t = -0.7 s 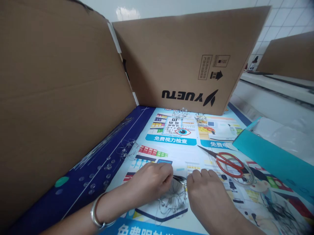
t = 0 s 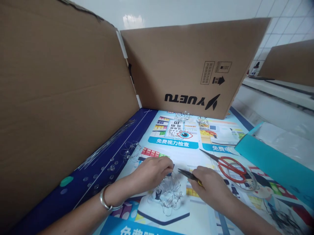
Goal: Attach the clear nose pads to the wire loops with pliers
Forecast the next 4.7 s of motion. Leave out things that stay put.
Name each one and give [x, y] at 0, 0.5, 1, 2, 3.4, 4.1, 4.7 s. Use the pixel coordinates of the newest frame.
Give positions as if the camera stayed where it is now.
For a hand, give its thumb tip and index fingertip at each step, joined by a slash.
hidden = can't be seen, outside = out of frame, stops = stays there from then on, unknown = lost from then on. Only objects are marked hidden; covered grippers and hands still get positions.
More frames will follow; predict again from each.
yellow-handled pliers: [191, 176] [187, 178] [187, 179] [184, 177] outside outside outside
bunch of wire loops with clear nose pads: [170, 193] [169, 193] [167, 196] [164, 196] [164, 189] [166, 190] [160, 174]
left hand: [168, 168]/[169, 172] [168, 168]/[170, 172] [168, 169]/[170, 173] [169, 173]/[170, 176] [167, 169]/[168, 169] [169, 170]/[169, 170] [161, 154]/[161, 156]
right hand: [194, 178]/[196, 183] [189, 181]/[194, 185] [188, 182]/[192, 184] [187, 181]/[190, 180] outside outside [207, 234]/outside

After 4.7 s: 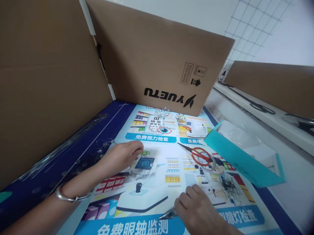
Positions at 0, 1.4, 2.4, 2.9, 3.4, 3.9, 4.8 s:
yellow-handled pliers: [170, 214] [197, 171] [198, 175] [194, 167] [182, 157] [176, 164] [166, 159]
bunch of wire loops with clear nose pads: [141, 168] [152, 177] [150, 177] stops
left hand: [142, 150]/[142, 152] [148, 158]/[150, 160] [150, 159]/[152, 160] [149, 158]/[151, 161] [148, 158]/[151, 161] [148, 159]/[151, 162] [149, 156]/[156, 153]
right hand: [181, 207]/[180, 207] [200, 173]/[204, 175] [208, 175]/[205, 178] [199, 168]/[200, 170] [182, 159]/[187, 161] [179, 166]/[184, 165] [165, 161]/[169, 161]

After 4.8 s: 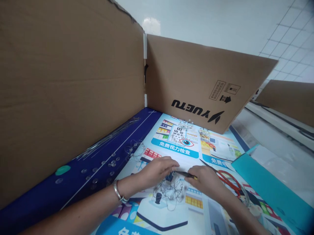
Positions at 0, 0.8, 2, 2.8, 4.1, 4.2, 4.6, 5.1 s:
yellow-handled pliers: [187, 175] [185, 175] [185, 178] [185, 179] [182, 182] [180, 183] [179, 179] [178, 179]
bunch of wire loops with clear nose pads: [171, 190] [171, 192] [167, 195] [164, 196] [168, 196] stops
left hand: [174, 168]/[180, 166] [170, 168]/[172, 171] [172, 165]/[175, 163] [172, 165]/[174, 167] [170, 168]/[169, 173] stops
right hand: [187, 177]/[191, 179] [193, 179]/[193, 181] [188, 181]/[191, 184] [185, 182]/[189, 186] [188, 183]/[189, 185] [188, 183]/[188, 187] [189, 178]/[189, 181] [186, 179]/[187, 182]

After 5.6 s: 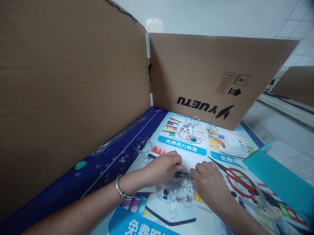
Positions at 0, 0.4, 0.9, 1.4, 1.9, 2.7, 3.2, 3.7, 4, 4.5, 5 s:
left hand: [180, 166]/[177, 170] [180, 166]/[178, 170] [182, 166]/[180, 170] [178, 166]/[178, 169] [174, 165]/[173, 167] [175, 168]/[174, 169] stops

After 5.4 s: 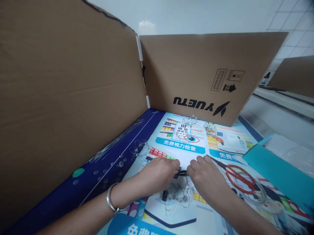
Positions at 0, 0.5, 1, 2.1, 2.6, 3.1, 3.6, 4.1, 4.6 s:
yellow-handled pliers: [183, 173] [183, 174] [189, 169] [187, 175] stops
left hand: [174, 169]/[171, 172] [174, 169]/[172, 173] [175, 170]/[173, 173] [171, 173]/[175, 178] [172, 175]/[176, 181] [173, 174]/[174, 178] stops
right hand: [193, 171]/[193, 176] [193, 172]/[193, 176] [196, 169]/[199, 171] [195, 171]/[197, 175] [196, 173]/[197, 178] [193, 172]/[195, 176] [194, 172]/[196, 177] stops

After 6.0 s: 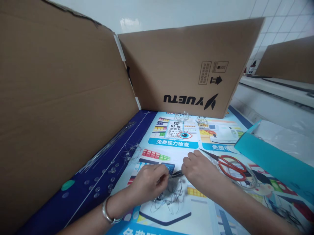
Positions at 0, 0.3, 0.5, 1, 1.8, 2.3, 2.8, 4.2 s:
left hand: [163, 177]/[166, 179] [162, 174]/[165, 176] [163, 171]/[165, 173] [163, 173]/[165, 177] [164, 175]/[166, 179] [163, 174]/[165, 176] [163, 175]/[164, 177] [162, 175]/[164, 179]

